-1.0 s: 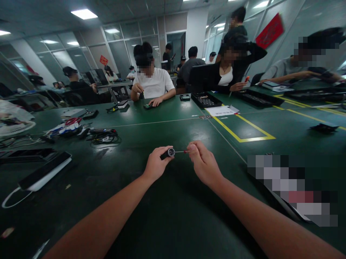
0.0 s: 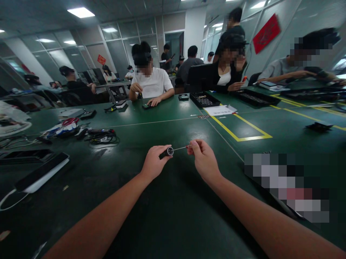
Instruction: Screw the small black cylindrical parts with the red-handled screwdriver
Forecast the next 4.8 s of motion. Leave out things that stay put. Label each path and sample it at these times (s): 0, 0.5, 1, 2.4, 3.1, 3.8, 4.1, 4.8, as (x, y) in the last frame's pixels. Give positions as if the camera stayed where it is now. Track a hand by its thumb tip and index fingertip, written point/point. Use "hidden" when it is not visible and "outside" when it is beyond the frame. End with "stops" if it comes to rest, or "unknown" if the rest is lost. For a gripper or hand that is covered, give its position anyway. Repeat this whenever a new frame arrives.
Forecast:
right hand: (192, 141)/(189, 143) (191, 144)/(185, 149) (190, 145)/(188, 143) (191, 142)/(186, 149) (190, 146)/(186, 144) (196, 139)/(195, 147) (195, 140)/(193, 145) (191, 142)/(189, 146)

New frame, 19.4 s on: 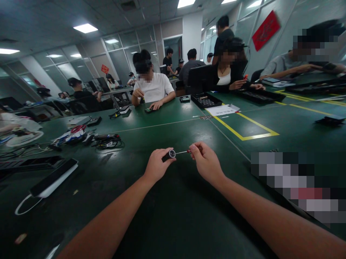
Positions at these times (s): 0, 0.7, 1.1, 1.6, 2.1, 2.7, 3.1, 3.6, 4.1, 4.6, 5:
right hand: (191, 145)/(189, 151) (191, 142)/(190, 153) (188, 144)/(194, 161) (187, 147)/(189, 157) (189, 147)/(188, 153) (196, 142)/(193, 147) (197, 141)/(194, 145) (192, 145)/(190, 148) (193, 144)/(191, 147) (192, 145)/(190, 149) (196, 142)/(194, 146)

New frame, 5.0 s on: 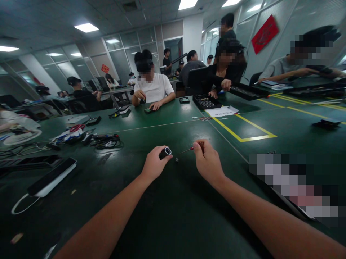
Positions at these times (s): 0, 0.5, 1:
left hand: (170, 156)/(169, 149) (167, 146)/(166, 149) (174, 161)/(175, 156)

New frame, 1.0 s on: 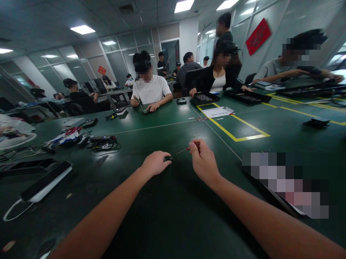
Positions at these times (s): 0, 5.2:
small black cylinder with silver rim: (167, 158) (52, 188)
left hand: (170, 162)/(171, 157) (62, 182)/(67, 179)

